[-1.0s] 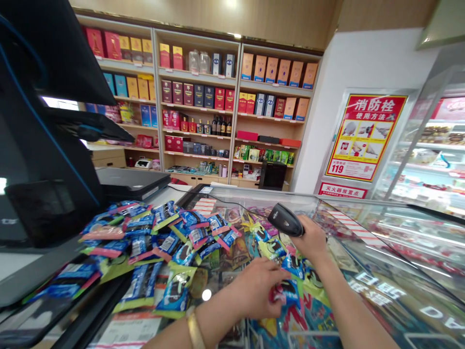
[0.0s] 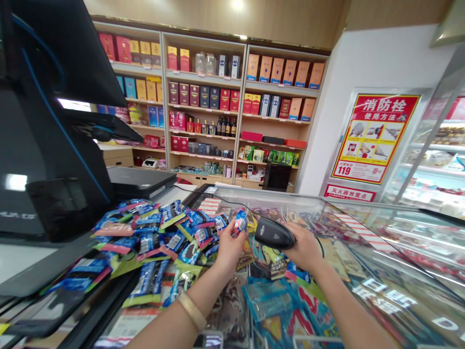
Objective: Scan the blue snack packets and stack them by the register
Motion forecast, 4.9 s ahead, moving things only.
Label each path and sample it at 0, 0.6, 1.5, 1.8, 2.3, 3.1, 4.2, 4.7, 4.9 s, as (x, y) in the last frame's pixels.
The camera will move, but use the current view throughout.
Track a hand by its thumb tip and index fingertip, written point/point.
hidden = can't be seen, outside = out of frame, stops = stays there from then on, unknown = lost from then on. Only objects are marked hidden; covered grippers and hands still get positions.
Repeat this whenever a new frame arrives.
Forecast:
black barcode scanner: (274, 234) (283, 227) (288, 223) (287, 223) (290, 221) (276, 233) (300, 218) (296, 218) (294, 218)
blue snack packet with pink ends: (239, 222) (234, 233) (235, 238) stops
blue snack packet with green ends: (278, 250) (278, 250) (278, 250) (270, 247) (267, 252) (242, 220) (225, 213) (216, 215) (216, 215)
left hand: (249, 230)/(243, 216) (228, 220)/(228, 219) (282, 276)/(287, 255) (277, 272)/(274, 249) (266, 264)/(274, 258) (245, 229)/(237, 224) (231, 225)/(237, 211) (282, 254)/(277, 240) (262, 248)/(268, 238)
right hand: (283, 241)/(276, 232) (289, 236)/(285, 229) (294, 232)/(291, 222) (294, 232)/(291, 224) (296, 231)/(294, 224) (283, 239)/(279, 236) (303, 227)/(303, 221) stops

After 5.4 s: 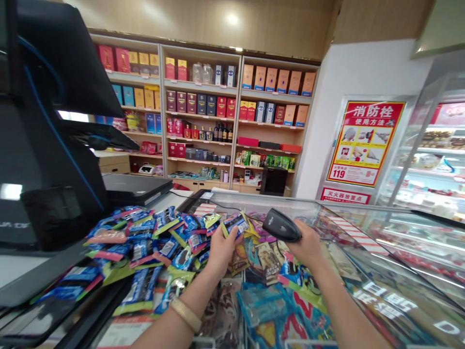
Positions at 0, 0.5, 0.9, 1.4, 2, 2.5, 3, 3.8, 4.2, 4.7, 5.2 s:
black barcode scanner: (282, 226) (268, 235) (276, 230) (292, 220) (296, 218) (287, 221) (279, 227) (267, 236) (274, 229) (276, 228) (281, 225)
blue snack packet with green ends: (235, 227) (235, 224) (228, 215) (208, 212) (205, 220) stops
blue snack packet with pink ends: (291, 273) (291, 273) (291, 273) (291, 273) (300, 274) (262, 274) (232, 239) (228, 234) (232, 240) (217, 253) (217, 253)
blue snack packet with green ends: (310, 290) (310, 290) (310, 290) (310, 290) (313, 294) (273, 303) (270, 303) (270, 303) (270, 303) (273, 308) (235, 237)
left hand: (239, 226)/(234, 222) (236, 224)/(232, 221) (226, 222)/(230, 208) (217, 223)/(219, 206) (323, 318)/(319, 278) (261, 310)/(277, 288) (231, 234)/(229, 220) (230, 233)/(230, 216) (238, 257)/(241, 243) (275, 338)/(288, 299) (230, 232)/(239, 235)
right hand: (286, 235)/(284, 230) (275, 243)/(272, 240) (281, 238)/(277, 232) (294, 229)/(296, 224) (297, 228)/(301, 222) (293, 232)/(293, 225) (283, 236)/(282, 231) (272, 244)/(267, 235) (280, 240)/(276, 234) (282, 239)/(278, 231) (283, 235)/(284, 232)

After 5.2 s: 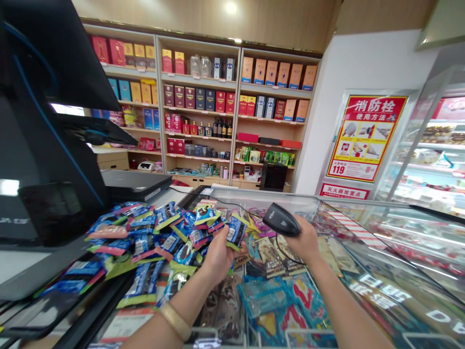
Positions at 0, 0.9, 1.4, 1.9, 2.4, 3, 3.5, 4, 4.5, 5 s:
black barcode scanner: (281, 220) (257, 240) (265, 233) (259, 240) (262, 260) (252, 263) (254, 259) (255, 261) (255, 261) (247, 274)
blue snack packet with green ends: (236, 232) (230, 230) (235, 239) (226, 244) (218, 261) (218, 261) hidden hidden hidden hidden
blue snack packet with green ends: hidden hidden hidden hidden hidden hidden (205, 240) (205, 241) (205, 243) (211, 249)
left hand: (231, 227)/(239, 230) (226, 224)/(233, 220) (241, 259)/(245, 244) (218, 269)/(233, 252) (222, 273)/(229, 249) (208, 261)/(222, 245) (210, 243)/(212, 230) unknown
right hand: (283, 229)/(284, 227) (264, 248)/(260, 240) (271, 241)/(267, 235) (267, 246)/(261, 239) (274, 266)/(266, 250) (267, 271)/(258, 257) (265, 266)/(258, 252) (268, 266)/(261, 252) (266, 266)/(260, 254) (256, 276)/(250, 265)

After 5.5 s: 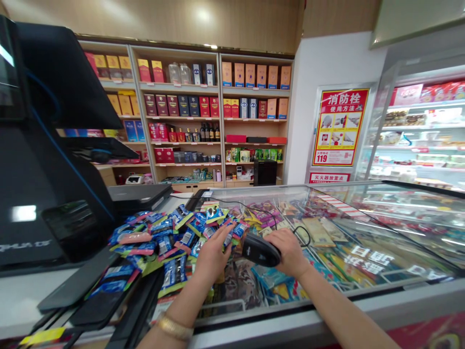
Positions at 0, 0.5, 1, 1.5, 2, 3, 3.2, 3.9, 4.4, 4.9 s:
black barcode scanner: (261, 250) (296, 218) (293, 220) (291, 222) (291, 222) (284, 228) (296, 220) (296, 221) (296, 222) (285, 230)
blue snack packet with green ends: (214, 214) (214, 214) (214, 214) (214, 214) (214, 214) (214, 214) (214, 214) (213, 212) (209, 202) (235, 213)
blue snack packet with pink ends: (239, 231) (239, 231) (239, 231) (242, 232) (246, 233) (252, 232) (263, 240) (271, 247) stops
blue snack packet with green ends: (229, 237) (260, 250) (274, 249) (271, 247) (271, 247) (271, 247) (271, 247) (271, 247) (271, 247) hidden
left hand: (229, 243)/(237, 225) (247, 268)/(268, 257) (264, 261)/(278, 236) (246, 240)/(246, 229) (245, 240)/(242, 227) (250, 238)/(250, 223) (260, 247)/(260, 232) (223, 224)/(224, 206) (208, 211)/(210, 200) (232, 217)/(232, 217)
right hand: (269, 250)/(264, 243) (300, 224)/(301, 218) (298, 226)/(298, 220) (297, 227)/(296, 221) (297, 227)/(296, 221) (293, 234)/(288, 226) (301, 228)/(300, 221) (302, 228)/(300, 220) (301, 229)/(299, 222) (289, 236)/(285, 229)

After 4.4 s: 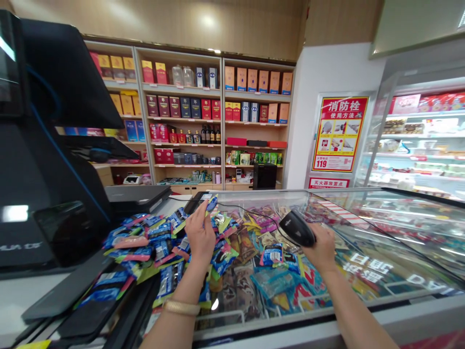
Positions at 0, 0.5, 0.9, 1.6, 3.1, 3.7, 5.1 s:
black barcode scanner: (297, 229) (287, 237) (283, 240) (297, 227) (292, 235) (282, 243) (279, 221)
blue snack packet with green ends: (210, 206) (236, 218) (242, 224) (267, 243) (282, 256) stops
blue snack packet with pink ends: hidden hidden hidden (221, 256) (232, 231) (241, 235) (254, 247)
left hand: (208, 215)/(210, 204) (233, 221)/(232, 222) (241, 225)/(240, 225) (266, 258)/(269, 239) (230, 224)/(235, 225) (240, 227)/(243, 232) (225, 222)/(223, 216)
right hand: (302, 236)/(301, 228) (291, 243)/(287, 236) (286, 246)/(283, 239) (301, 235)/(300, 229) (295, 241)/(292, 233) (289, 247)/(283, 242) (287, 227)/(282, 221)

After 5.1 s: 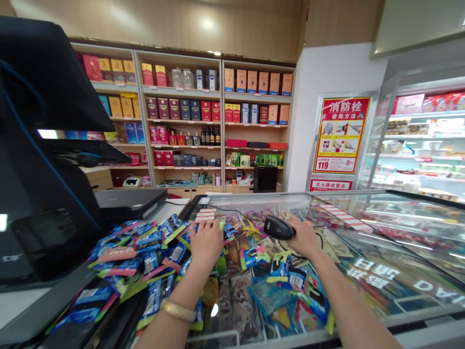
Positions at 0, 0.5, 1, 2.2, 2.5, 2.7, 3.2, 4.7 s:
black barcode scanner: (279, 228) (283, 230) (277, 237) (295, 224) (293, 225) (293, 225) (285, 233) (297, 222)
blue snack packet with green ends: (211, 227) (226, 222) (234, 225) (264, 252) (264, 252) (264, 252) (264, 252) hidden
blue snack packet with pink ends: (230, 232) (230, 232) (230, 232) (236, 246) (237, 246) (236, 243) (236, 228) (276, 262)
left hand: (221, 229)/(219, 222) (221, 221)/(227, 222) (231, 231)/(235, 236) (239, 253)/(234, 235) (237, 257)/(234, 241) (236, 256)/(236, 238) (234, 239)/(231, 229) (257, 278)/(266, 249)
right hand: (287, 234)/(282, 227) (287, 238)/(283, 227) (283, 243)/(281, 242) (296, 233)/(294, 222) (294, 234)/(294, 227) (294, 234)/(293, 227) (286, 241)/(283, 229) (299, 231)/(297, 222)

